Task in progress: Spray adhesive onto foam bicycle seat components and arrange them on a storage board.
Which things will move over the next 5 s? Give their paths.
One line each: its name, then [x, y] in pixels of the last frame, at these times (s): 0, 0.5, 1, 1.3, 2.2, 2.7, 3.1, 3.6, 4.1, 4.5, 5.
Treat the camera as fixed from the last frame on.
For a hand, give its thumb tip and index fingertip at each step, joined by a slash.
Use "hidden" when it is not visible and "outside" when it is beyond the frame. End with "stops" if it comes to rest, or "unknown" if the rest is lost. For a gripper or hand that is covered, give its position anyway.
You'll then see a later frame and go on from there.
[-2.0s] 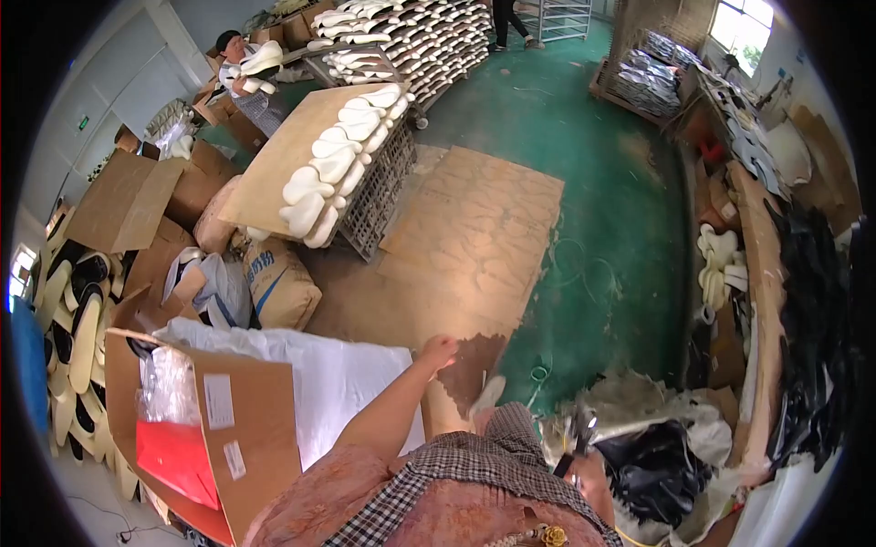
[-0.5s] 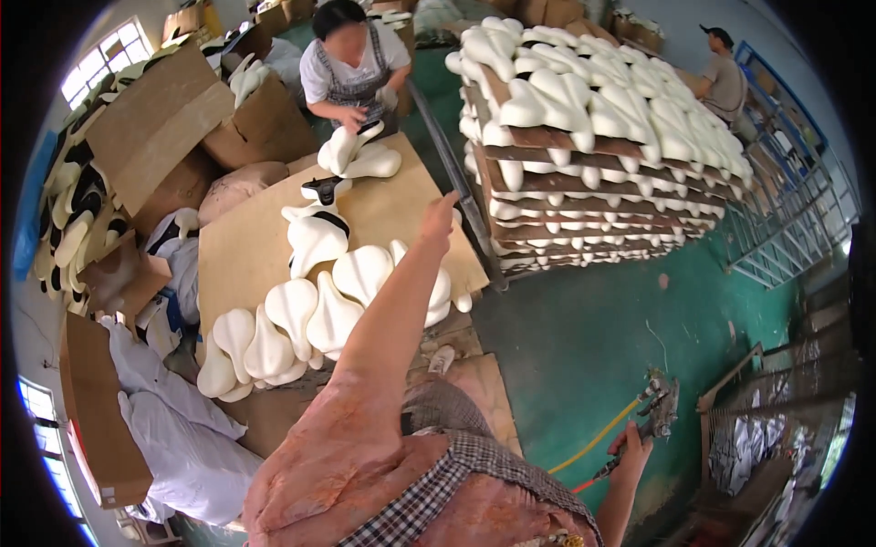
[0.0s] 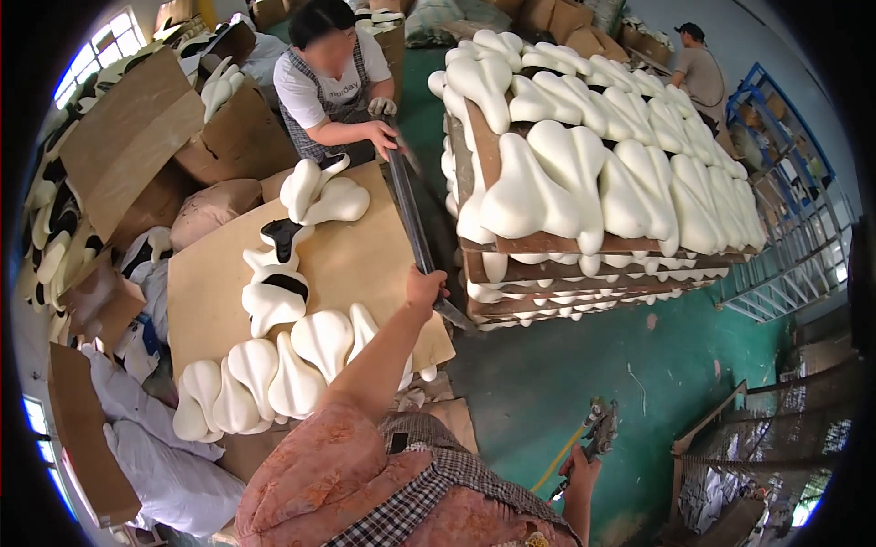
metal spray gun: [598, 431] [715, 449] [731, 460] [708, 490] hidden hidden hidden [802, 323] [787, 364] [786, 387] [769, 467]
cart stacked with boards of white foam seats: [589, 185] [589, 207] [587, 197] [586, 199] [686, 236] [745, 266] [745, 266] [688, 222] [670, 238] [669, 252] [675, 309]
yellow and orange hoses: [554, 472] [623, 490] [628, 492] [618, 505] outside [688, 538] [770, 430] [784, 362] [739, 401] [734, 429] [728, 489]
left hand: [446, 275]/[437, 270] [491, 334]/[477, 328] [511, 343]/[493, 335] [507, 346]/[485, 338] [676, 543]/outside [582, 540]/[577, 542] [694, 438]/[686, 449] [623, 298]/[606, 298] [632, 313]/[632, 322] [678, 355]/[676, 357] [722, 404]/[717, 404]
right hand: [577, 444]/[572, 463] [684, 461]/[673, 472] [704, 471]/[686, 482] [687, 483]/[674, 490] unknown

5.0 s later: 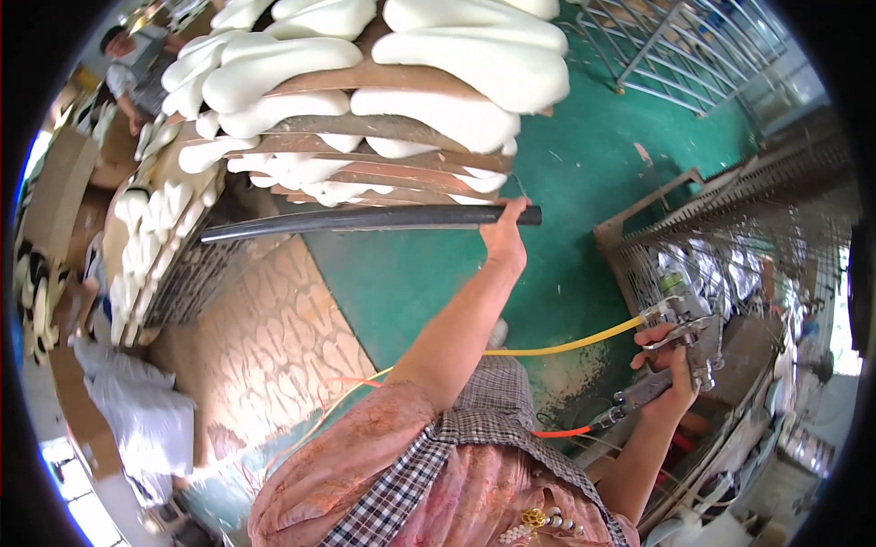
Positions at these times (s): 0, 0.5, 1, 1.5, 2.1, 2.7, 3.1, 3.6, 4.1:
metal spray gun: [687, 335] [525, 461] [356, 529] [380, 506] [345, 517] [353, 532] [407, 545] outside outside
cart stacked with boards of white foam seats: [376, 103] [351, 176] [290, 249] [289, 247] [248, 282] [236, 350] [232, 364] [242, 271] [288, 383]
yellow and orange hoses: [547, 383] [430, 516] outside outside outside outside outside outside outside
left hand: [521, 201]/[512, 204] [433, 380]/[436, 367] [319, 485]/[318, 476] [272, 488]/[270, 488] [286, 495]/[287, 495] [308, 488]/[305, 488] [317, 472]/[321, 473] [220, 403]/[220, 403] [358, 469]/[341, 450]
right hand: [686, 346]/[669, 324] [530, 482]/[497, 434] outside/[325, 518] [395, 522]/[352, 499] [364, 532]/[324, 513] [366, 543]/[334, 526] outside/[392, 535] outside outside

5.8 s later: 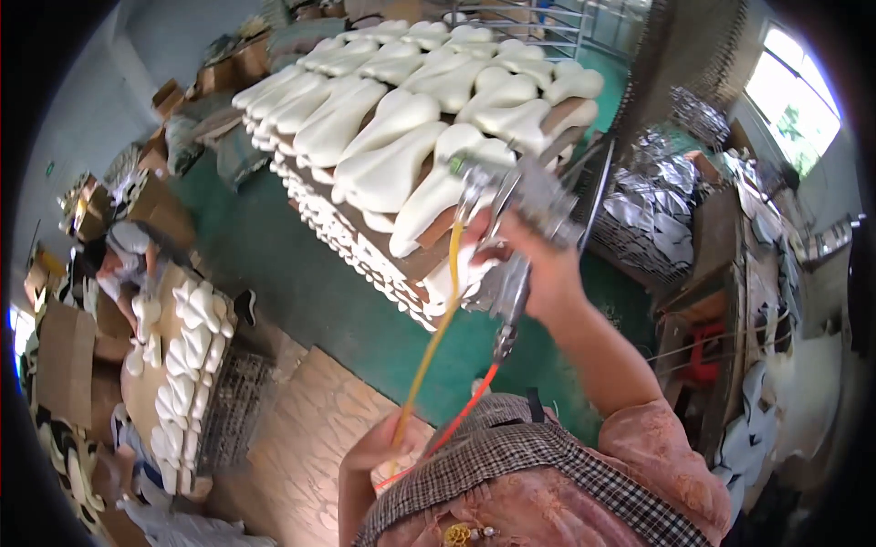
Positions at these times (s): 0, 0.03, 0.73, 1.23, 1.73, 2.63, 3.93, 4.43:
metal spray gun: [523, 208] [500, 225] [395, 299] [334, 356] [345, 373] [418, 347] [316, 277] [330, 276]
cart stacked with boards of white foam seats: [418, 157] [418, 157] [418, 157] [504, 108] [474, 118] [430, 125] [408, 124] [410, 144]
yellow and orange hoses: [431, 417] [440, 398] [464, 323] [460, 345] [439, 355] [459, 367] [370, 343] [394, 313]
left hand: [409, 445]/[411, 417] [426, 429]/[418, 392] [445, 337]/[456, 315] [359, 374]/[368, 358] [375, 397]/[381, 394] [448, 377]/[446, 369] [348, 302]/[343, 299] [360, 297]/[355, 294]
right hand: [535, 205]/[513, 197] [505, 235]/[487, 226] [615, 240]/[625, 239] [588, 221]/[579, 226] [551, 193]/[546, 202] [512, 172]/[511, 179] [519, 185]/[532, 184] [504, 197]/[514, 195]

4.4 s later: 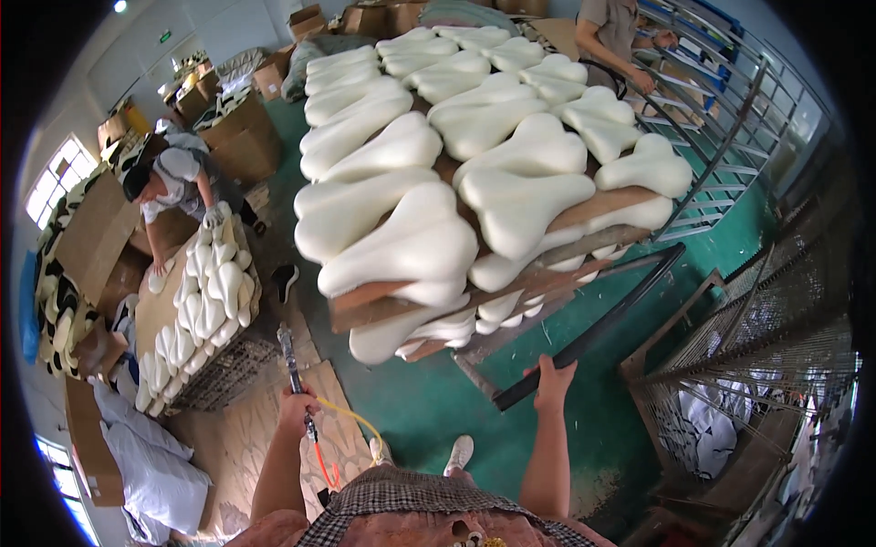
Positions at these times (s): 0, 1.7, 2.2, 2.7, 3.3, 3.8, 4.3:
metal spray gun: [292, 366] [188, 81] [241, 15] outside outside outside [310, 11]
yellow and orange hoses: [342, 438] [180, 243] [222, 102] [238, 105] [253, 93] [261, 90] [252, 94]
left hand: [314, 404]/[311, 398] [201, 308]/[230, 292] [220, 125]/[222, 128] [247, 137]/[255, 136] [250, 123]/[258, 122] [256, 124]/[264, 123] [252, 131]/[261, 130]
right hand: [544, 356]/[563, 351] [164, 63]/[175, 56] unknown

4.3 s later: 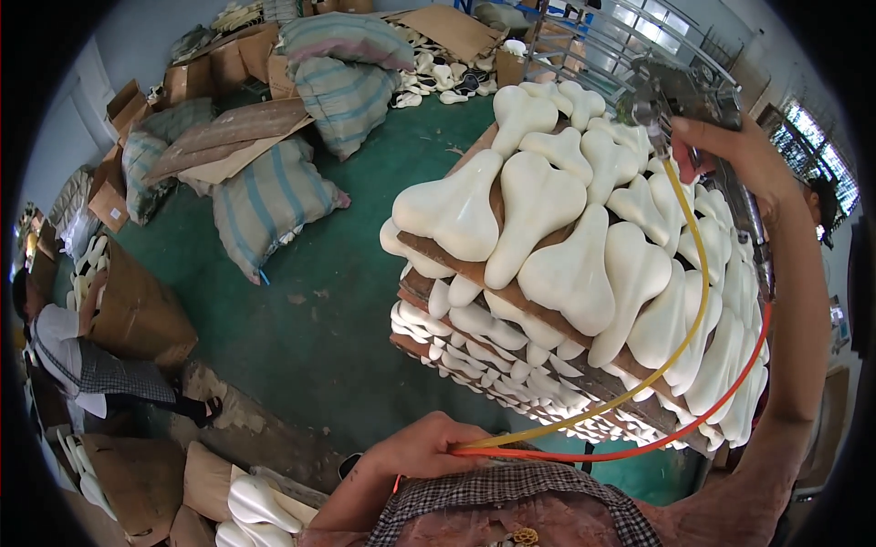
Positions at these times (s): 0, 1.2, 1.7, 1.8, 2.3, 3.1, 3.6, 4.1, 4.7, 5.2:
metal spray gun: [688, 109] [714, 206] [730, 250] [729, 273] [770, 199] [810, 246] [815, 296] [801, 298] [820, 249] [810, 286]
yellow and orange hoses: [595, 435] [596, 473] [620, 471] [624, 472] [650, 461] [734, 447] [711, 500] [692, 521] [709, 497] [715, 489]
left hand: [479, 465]/[496, 446] [476, 479]/[494, 460] [493, 480]/[510, 463] [498, 480]/[515, 464] [525, 480]/[540, 464] [635, 477]/[640, 462] [608, 521]/[608, 506] [590, 537]/[591, 520] [603, 526]/[604, 511] [604, 517]/[604, 506]
right hand: [675, 120]/[684, 130] [696, 257]/[695, 225] [706, 319]/[700, 261] [712, 341]/[707, 255] [754, 217]/[756, 219] [801, 260]/[797, 267] [805, 319]/[795, 317] [785, 334]/[779, 305] [811, 256]/[809, 271] [801, 307]/[802, 297]

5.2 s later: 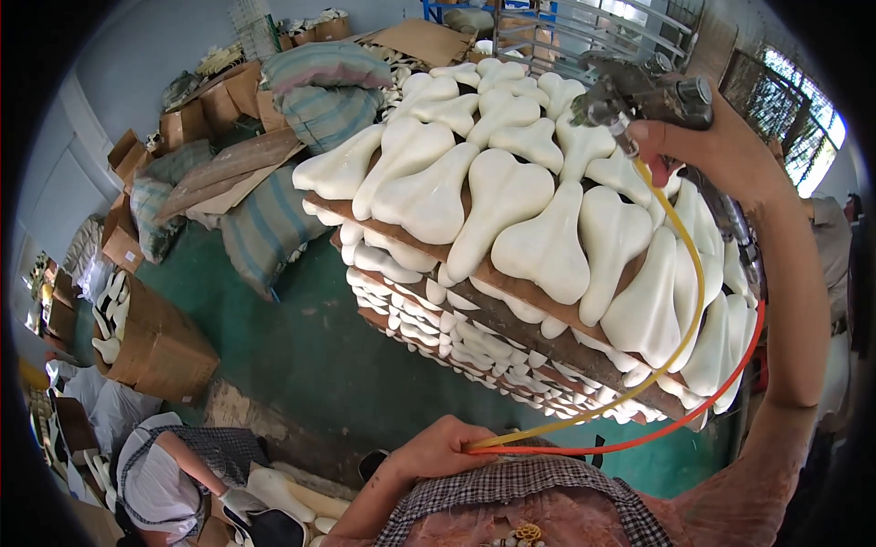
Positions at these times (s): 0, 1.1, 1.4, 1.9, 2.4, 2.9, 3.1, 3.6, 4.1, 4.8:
metal spray gun: [647, 98] [642, 155] [680, 171] [741, 138] [740, 238] [735, 288] [772, 260] [789, 342] [814, 323] [829, 371]
yellow and orange hoses: [609, 427] [585, 466] [604, 461] [639, 447] [637, 457] [626, 483] [628, 480] [661, 493] [703, 495] [708, 539]
left hand: [493, 460]/[498, 448] [490, 475]/[497, 460] [496, 471]/[504, 458] [518, 465]/[525, 451] [518, 468]/[528, 455] [518, 482]/[527, 468] [512, 485]/[524, 474] [541, 494]/[552, 483] [594, 511]/[604, 496] [598, 545]/[609, 529]
right hand: [637, 124]/[656, 123] [628, 221]/[630, 186] [658, 230]/[660, 190] [728, 159]/[730, 163] [736, 274]/[730, 268] [714, 345]/[727, 251] [746, 320]/[753, 258] [781, 377]/[780, 356] [795, 375]/[795, 340] [810, 408]/[812, 384]

